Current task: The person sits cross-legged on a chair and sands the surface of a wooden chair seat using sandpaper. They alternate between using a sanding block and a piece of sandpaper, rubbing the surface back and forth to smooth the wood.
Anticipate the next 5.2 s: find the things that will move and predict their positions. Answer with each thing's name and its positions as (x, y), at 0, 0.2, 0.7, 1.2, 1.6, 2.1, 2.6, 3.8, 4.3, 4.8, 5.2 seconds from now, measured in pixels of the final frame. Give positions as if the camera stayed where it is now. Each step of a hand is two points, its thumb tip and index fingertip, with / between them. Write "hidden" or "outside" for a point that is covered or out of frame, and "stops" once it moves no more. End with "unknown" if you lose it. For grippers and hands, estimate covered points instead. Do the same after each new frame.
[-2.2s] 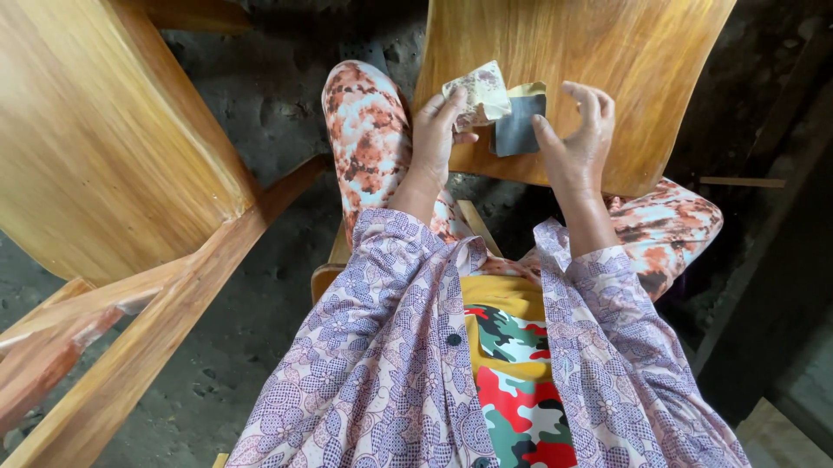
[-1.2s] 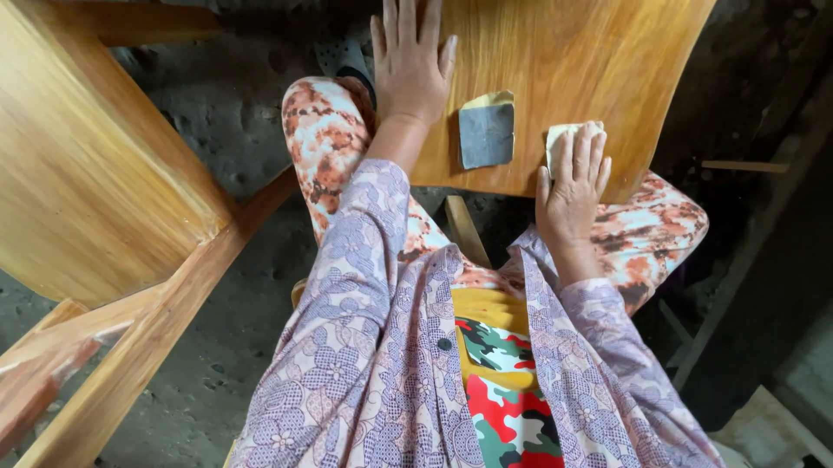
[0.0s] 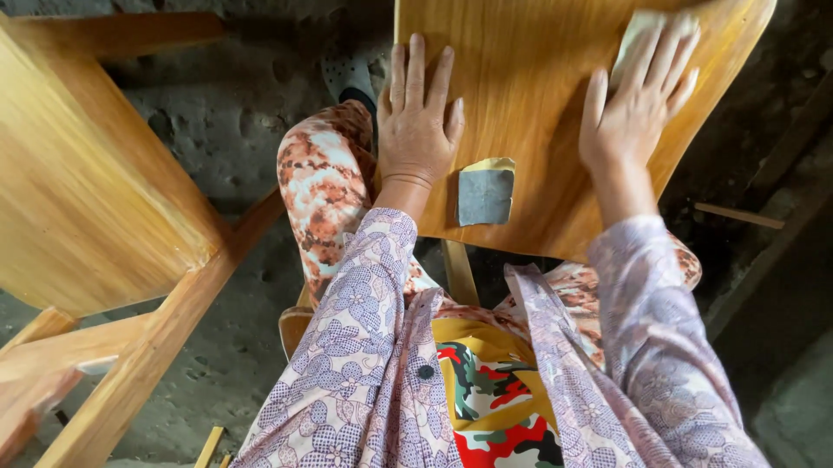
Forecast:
worn beige sandpaper piece: (651, 45) (646, 40) (628, 107) (696, 93) (600, 169) (585, 141) hidden hidden (577, 224) (562, 248) (580, 224)
right hand: (599, 68)/(658, 23) (609, 50)/(670, 10) (650, 114)/(694, 78) (692, 112)/(692, 108) (601, 210)/(625, 183) (605, 63)/(644, 11) (623, 33)/(631, 7) (608, 55)/(641, 15) (560, 236)/(579, 210) (531, 261)/(551, 243) (598, 243)/(649, 223)

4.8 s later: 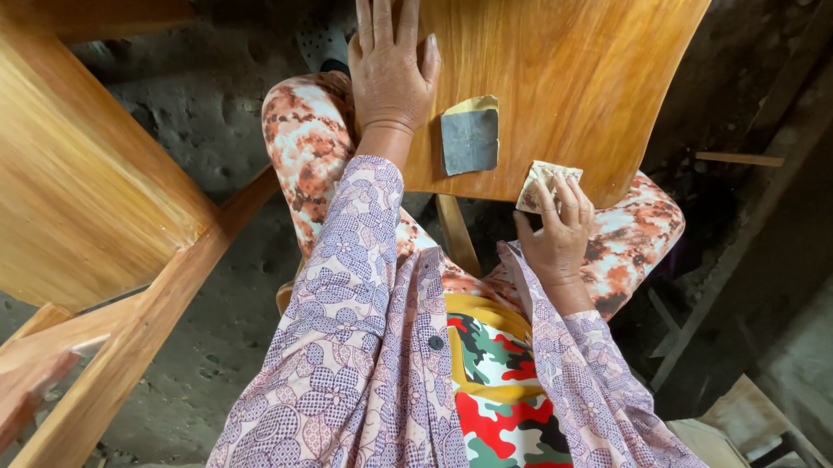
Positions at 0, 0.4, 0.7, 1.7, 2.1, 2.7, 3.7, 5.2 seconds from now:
worn beige sandpaper piece: (548, 189) (562, 155) (562, 155) (568, 132) (591, 62) (580, 103) (592, 9) (581, 25)
right hand: (519, 207)/(536, 184) (584, 174)/(635, 147) (577, 162)/(598, 136) (535, 170)/(555, 133) (549, 105)/(576, 65) (541, 139)/(566, 101) (587, 28)/outside (564, 61)/(566, 29)

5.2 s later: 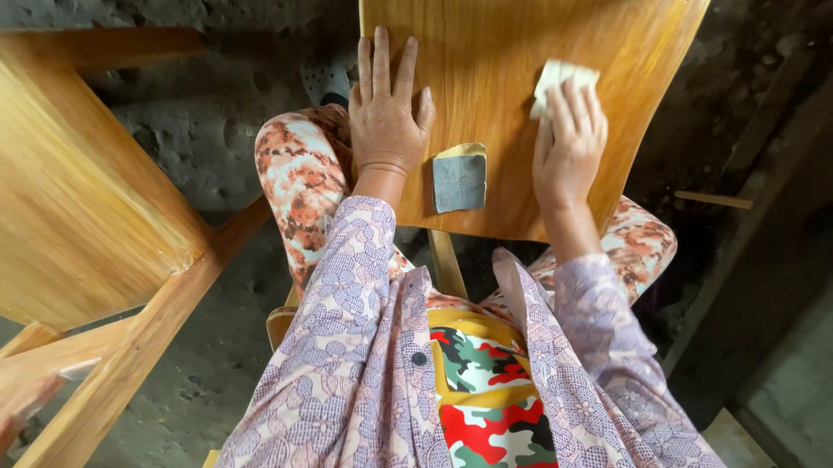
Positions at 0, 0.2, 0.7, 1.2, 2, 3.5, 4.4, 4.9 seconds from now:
worn beige sandpaper piece: (565, 87) (560, 159) (505, 265) (489, 289) (472, 271) (471, 234) (736, 289) (821, 248)
folded gray sandpaper with yellow backing: (459, 179) (459, 179) (459, 179) (459, 179) (459, 179) (459, 179) (492, 186) (506, 192)
left hand: (425, 89)/(411, 41) (427, 90)/(412, 41) (506, 257)/(507, 241) (483, 278)/(474, 292) (462, 260)/(460, 257) (464, 217)/(457, 199) (514, 222)/(529, 190) (521, 224)/(538, 192)
right hand: (549, 117)/(552, 90) (562, 175)/(551, 170) (554, 265)/(507, 248) (520, 281)/(513, 288) (517, 256)/(510, 248) (495, 242)/(495, 228) (740, 301)/(729, 293) (832, 266)/(823, 255)

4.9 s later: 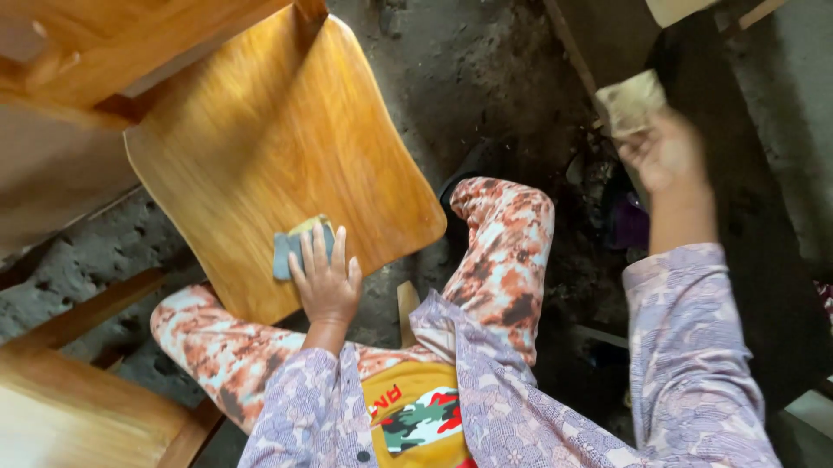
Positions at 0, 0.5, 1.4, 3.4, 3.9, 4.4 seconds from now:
folded gray sandpaper with yellow backing: (302, 248) (305, 235) (295, 252) (298, 226) (298, 226) (286, 243)
left hand: (355, 260)/(342, 230) (353, 252)/(342, 221) (326, 261)/(319, 243) (321, 254)/(313, 223) (319, 255)/(314, 224) (316, 266)/(297, 239)

